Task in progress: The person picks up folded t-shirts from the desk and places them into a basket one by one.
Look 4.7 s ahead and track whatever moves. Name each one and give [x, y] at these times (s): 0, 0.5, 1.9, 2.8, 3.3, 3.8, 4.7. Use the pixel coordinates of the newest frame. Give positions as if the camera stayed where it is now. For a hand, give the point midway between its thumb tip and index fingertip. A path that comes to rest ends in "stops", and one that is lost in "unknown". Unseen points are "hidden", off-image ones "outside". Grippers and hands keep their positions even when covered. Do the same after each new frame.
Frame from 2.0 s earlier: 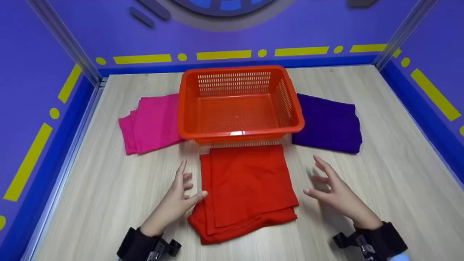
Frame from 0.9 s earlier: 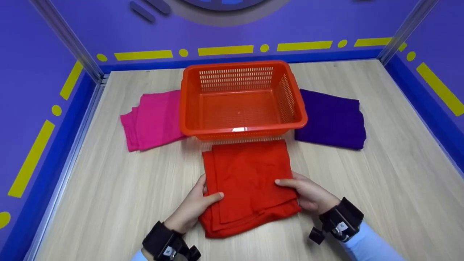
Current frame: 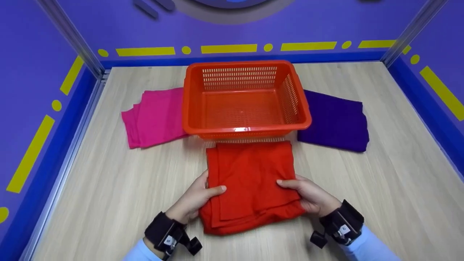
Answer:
red folded t-shirt: [252, 186] [259, 195] [250, 111] [247, 96] [246, 99] [247, 99] [246, 104]
left hand: [227, 179] [227, 184] [218, 105] [216, 90] [219, 92] [219, 98] [225, 115]
right hand: [278, 182] [290, 185] [285, 105] [274, 89] [274, 95] [272, 98] [271, 103]

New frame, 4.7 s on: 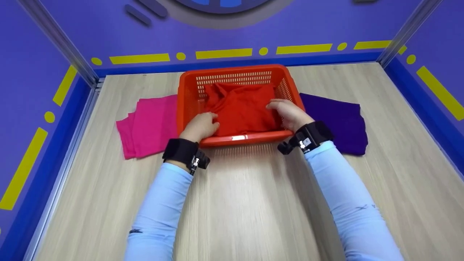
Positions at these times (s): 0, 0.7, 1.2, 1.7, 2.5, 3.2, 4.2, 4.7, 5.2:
pink folded t-shirt: [151, 126] [151, 126] [151, 126] [151, 126] [151, 130] [154, 163] [183, 199] [206, 195] [222, 189]
left hand: [222, 122] [197, 117] [162, 133] [172, 131] [178, 139] [176, 173] [201, 217] [223, 211] [237, 201]
right hand: [267, 108] [275, 101] [302, 125] [303, 125] [305, 112] stops

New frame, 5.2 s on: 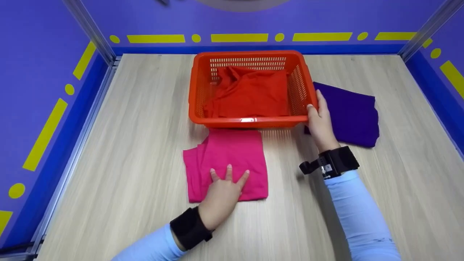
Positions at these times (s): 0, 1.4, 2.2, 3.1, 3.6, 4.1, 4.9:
pink folded t-shirt: [228, 165] [254, 166] [254, 166] [258, 169] [261, 167] [264, 152] [254, 110]
left hand: [242, 182] [250, 181] [220, 168] [241, 174] [242, 171] [241, 157] [233, 121]
right hand: [317, 99] [314, 103] [299, 158] [284, 166] [289, 160] [295, 144] [291, 104]

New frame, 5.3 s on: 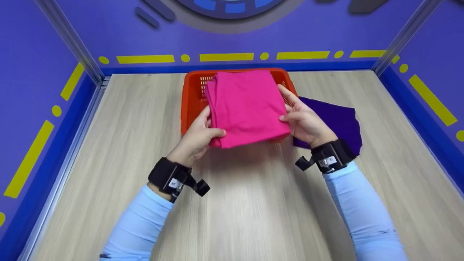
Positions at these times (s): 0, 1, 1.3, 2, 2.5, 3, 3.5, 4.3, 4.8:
pink folded t-shirt: [246, 109] [240, 103] [240, 104] [240, 107] [238, 108] stops
left hand: [224, 119] [218, 109] [218, 110] [216, 114] [214, 109] [221, 118] [216, 117] [192, 110] [187, 116]
right hand: [281, 104] [269, 101] [268, 105] [267, 107] [266, 110] [265, 115] [263, 114] [288, 92] [319, 110]

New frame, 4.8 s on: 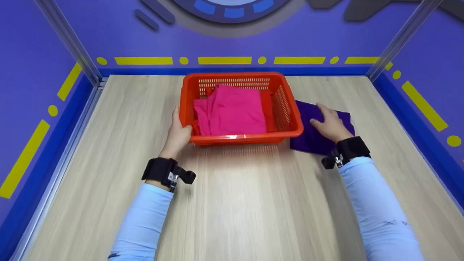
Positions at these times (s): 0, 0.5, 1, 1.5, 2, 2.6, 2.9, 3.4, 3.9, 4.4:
purple folded t-shirt: [323, 129] [324, 129] [332, 135] [341, 148] [339, 164] [325, 177] [315, 182] [295, 183] [274, 182] [250, 180]
right hand: [316, 114] [309, 131] [316, 137] [326, 150] [323, 167] [309, 183] [298, 187] [278, 189] [258, 189] [234, 189]

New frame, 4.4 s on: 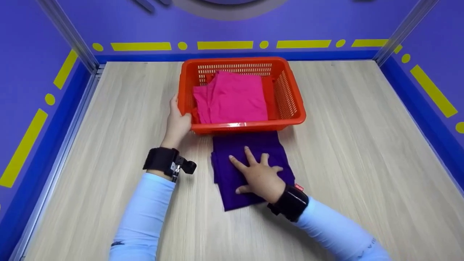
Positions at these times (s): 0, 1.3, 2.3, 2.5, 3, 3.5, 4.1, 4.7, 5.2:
purple folded t-shirt: [251, 169] [237, 168] [239, 169] [239, 169] [237, 168] [238, 168] [241, 170] [247, 162] [247, 135]
left hand: [185, 106] [190, 115] [209, 168] [217, 169] [219, 170] [218, 170] [218, 169] [219, 159] [217, 133]
right hand: [235, 177] [236, 165] [266, 166] [260, 167] [255, 165] [257, 164] [263, 163] [272, 152] [276, 131]

